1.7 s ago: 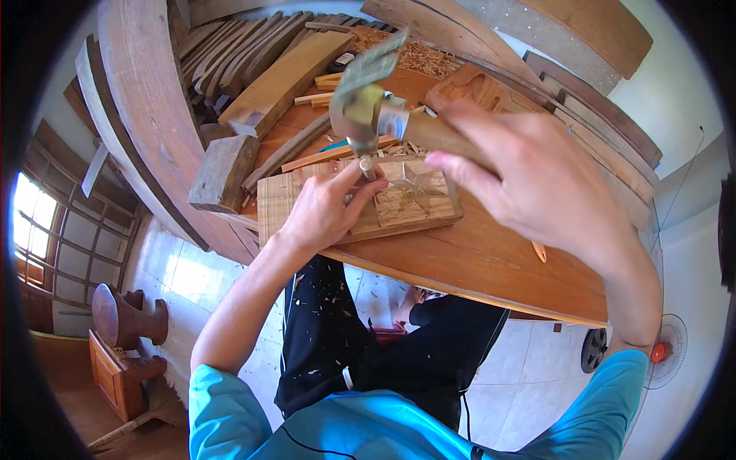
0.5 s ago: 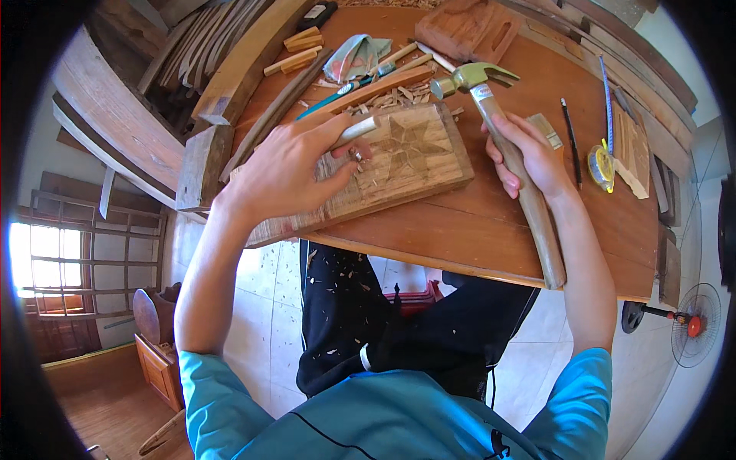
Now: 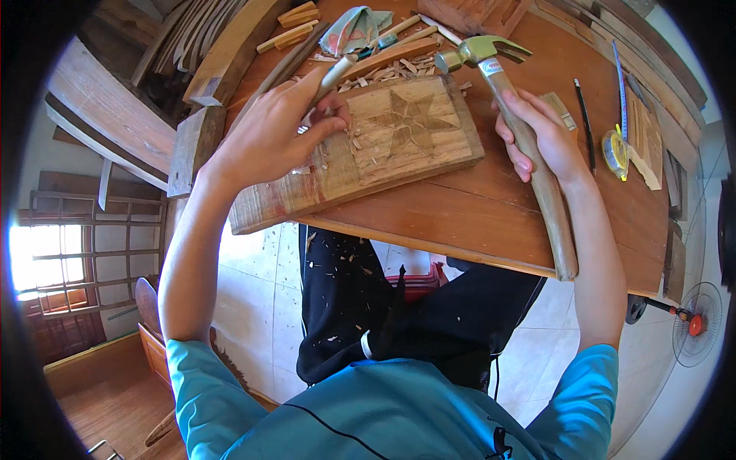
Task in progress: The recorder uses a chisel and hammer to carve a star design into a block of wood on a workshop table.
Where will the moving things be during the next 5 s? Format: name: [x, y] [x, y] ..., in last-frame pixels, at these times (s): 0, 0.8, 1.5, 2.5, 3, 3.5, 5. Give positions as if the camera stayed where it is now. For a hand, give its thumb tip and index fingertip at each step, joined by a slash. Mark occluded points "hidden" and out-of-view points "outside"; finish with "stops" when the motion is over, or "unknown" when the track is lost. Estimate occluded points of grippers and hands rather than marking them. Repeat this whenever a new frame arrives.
claw hammer with wooden handle: [520, 127] [519, 129] [518, 129] [519, 132] [519, 130] [518, 130] [520, 16]
wood carving chisel: [324, 87] [357, 108] [337, 96] [331, 71] [337, 75] [353, 77] [378, 80]
left hand: [334, 122]/[330, 108] [344, 128]/[342, 106] [331, 124]/[332, 112] [337, 98]/[344, 64] [319, 75]/[342, 46] [335, 81]/[354, 54] [368, 90]/[381, 67]
right hand: [508, 92]/[494, 113] [507, 94]/[495, 115] [502, 95]/[496, 116] [503, 96]/[495, 115] [505, 95]/[493, 113] [503, 97]/[493, 115] [476, 31]/[483, 1]

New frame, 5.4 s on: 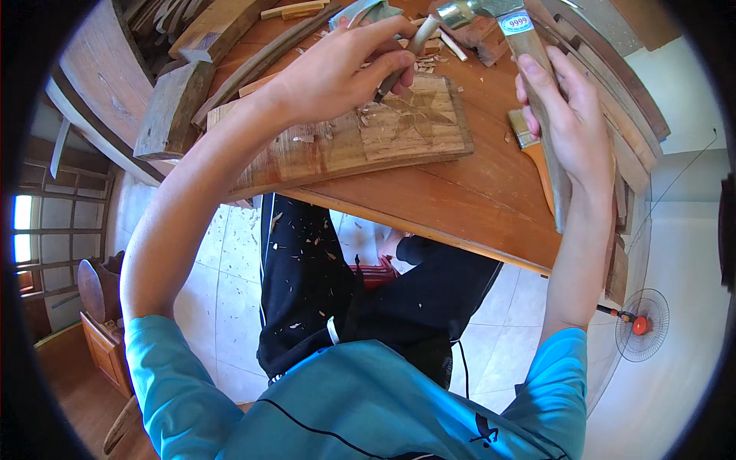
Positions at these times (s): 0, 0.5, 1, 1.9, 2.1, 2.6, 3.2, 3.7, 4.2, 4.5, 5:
claw hammer with wooden handle: [541, 83] [534, 106] [531, 116] [520, 119] stops
wood carving chisel: [405, 58] [411, 65] [371, 60] [352, 125] [344, 109] [341, 126] [364, 109] [358, 92] [344, 89] [313, 32] [385, 222]
left hand: [406, 56]/[412, 54] [425, 58]/[419, 61] [372, 90]/[383, 61] [354, 125]/[364, 108] [343, 117]/[355, 102] [328, 125]/[352, 110] [356, 117]/[367, 98] [354, 108]/[364, 88] [354, 103]/[349, 91] [346, 55]/[335, 49] [482, 153]/[418, 154]
right hand: [521, 58]/[523, 83] [521, 81]/[523, 103] [516, 103]/[521, 108] [503, 106]/[509, 110] [503, 106]/[508, 109] [508, 105]/[516, 105] [505, 106]/[513, 108] stops

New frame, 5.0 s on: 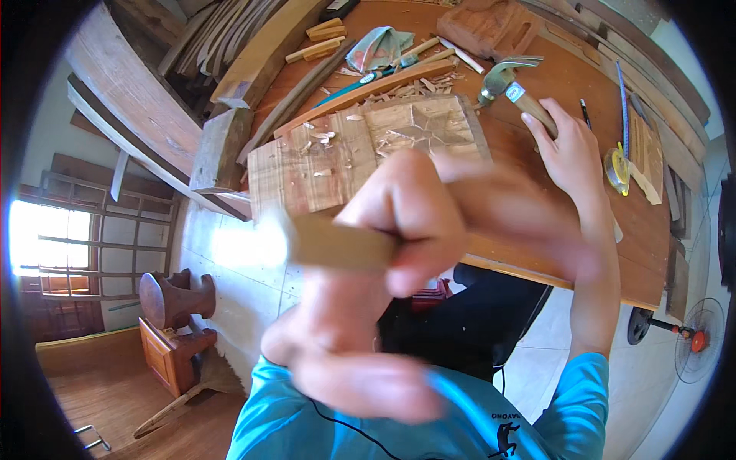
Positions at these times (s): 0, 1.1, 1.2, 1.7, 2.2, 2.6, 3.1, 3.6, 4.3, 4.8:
claw hammer with wooden handle: [547, 122] [543, 120] [548, 121] [545, 121] [547, 121] [548, 123] [549, 122] [613, 87] [590, 62] [588, 116]
wood carving chisel: [351, 246] [183, 363] [167, 374] [337, 80] [379, 97] [376, 99] [381, 98] [401, 86] [417, 76] [393, 84]
left hand: [436, 172]/[388, 181] [157, 341]/[232, 376] [153, 346]/[231, 376] [340, 94]/[355, 63] [373, 96]/[377, 77] [376, 99]/[370, 79] [391, 97]/[386, 71] [398, 103]/[391, 74] [421, 84]/[418, 62] [407, 63]/[421, 65]
right hand: [525, 114]/[534, 114] [522, 114]/[532, 113] [525, 114]/[535, 113] [523, 115]/[533, 112] [523, 116]/[533, 110] [522, 116]/[532, 111] [523, 116]/[532, 110] [562, 74]/[564, 48] [540, 48]/[539, 50] [561, 89]/[564, 98]

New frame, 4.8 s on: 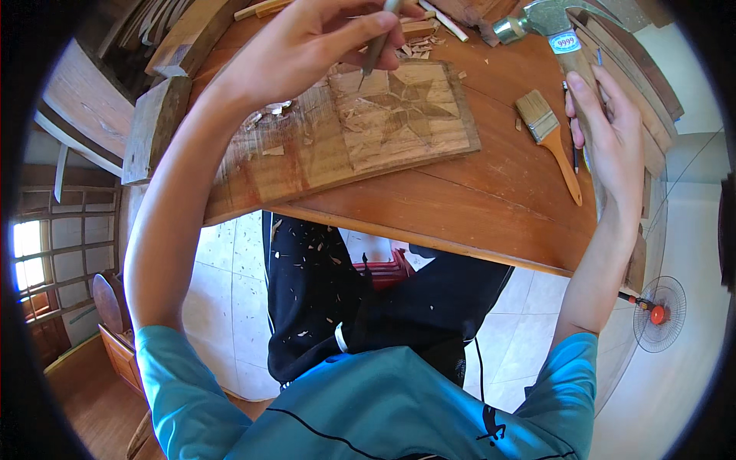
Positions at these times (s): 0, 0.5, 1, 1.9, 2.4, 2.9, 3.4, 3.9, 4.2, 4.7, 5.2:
claw hammer with wooden handle: [591, 109] [591, 118] [603, 52] [595, 82] [571, 96] [587, 116] [600, 130] [613, 128] [612, 128] [641, 122] [610, 79]
wood carving chisel: [377, 41] [373, 53] [377, 53] [385, 57] [400, 63] [425, 56] [400, 51] [386, 52] [385, 51] [387, 55] [399, 61]
left hand: [403, 17]/[413, 23] [363, 43]/[400, 14] [378, 44]/[400, 48] [392, 51]/[395, 52] [422, 43]/[412, 44] [431, 61]/[436, 50] [391, 74]/[397, 49] [375, 74]/[382, 48] [372, 73]/[379, 48] [372, 81]/[386, 54] [389, 82]/[399, 59]
right hand: [569, 77]/[565, 85] [567, 91]/[561, 81] [570, 12]/outside [566, 37]/[557, 37] [553, 70]/[543, 63] [569, 88]/[565, 89] [578, 103]/[574, 93] [592, 108]/[590, 83] [587, 103]/[584, 77] [611, 101]/[604, 67] [569, 59]/[570, 34]

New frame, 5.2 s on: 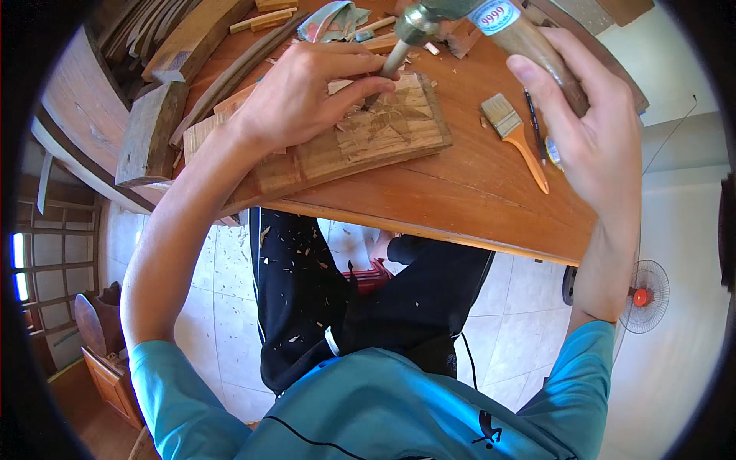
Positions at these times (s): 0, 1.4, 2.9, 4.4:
claw hammer with wooden handle: [558, 75] [514, 106] [545, 124] [548, 63]
wood carving chisel: [388, 72] [385, 67] [371, 59] [396, 56]
left hand: [379, 90]/[387, 71] [397, 47]/[382, 54] [364, 78]/[370, 55] [400, 62]/[400, 56]
right hand: [524, 63]/[526, 44] [493, 87]/[496, 104] [525, 108]/[524, 114] [521, 29]/[518, 41]

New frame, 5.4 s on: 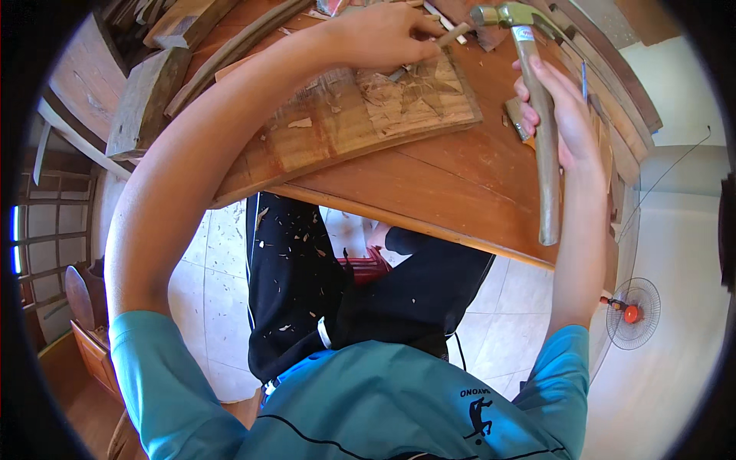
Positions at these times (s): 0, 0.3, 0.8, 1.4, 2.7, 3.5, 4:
claw hammer with wooden handle: [541, 98] [556, 98] [573, 108] [553, 118] [521, 116] stops
wood carving chisel: [429, 51] [436, 57] [438, 56] [433, 61] [362, 86] [371, 62] [370, 79]
wood block with carved star: [343, 115] [343, 115] [343, 115] [343, 115] [353, 102] [360, 98] [354, 103]
left hand: [434, 49]/[426, 44] [444, 64]/[439, 46] [439, 60]/[438, 44] [428, 65]/[430, 47] [389, 145]/[375, 85] [394, 134]/[363, 64] [382, 139]/[359, 75]
right hand: [535, 59]/[513, 70] [547, 63]/[526, 69] [558, 70]/[539, 81] [557, 73]/[539, 88] [525, 74]/[505, 87] stops

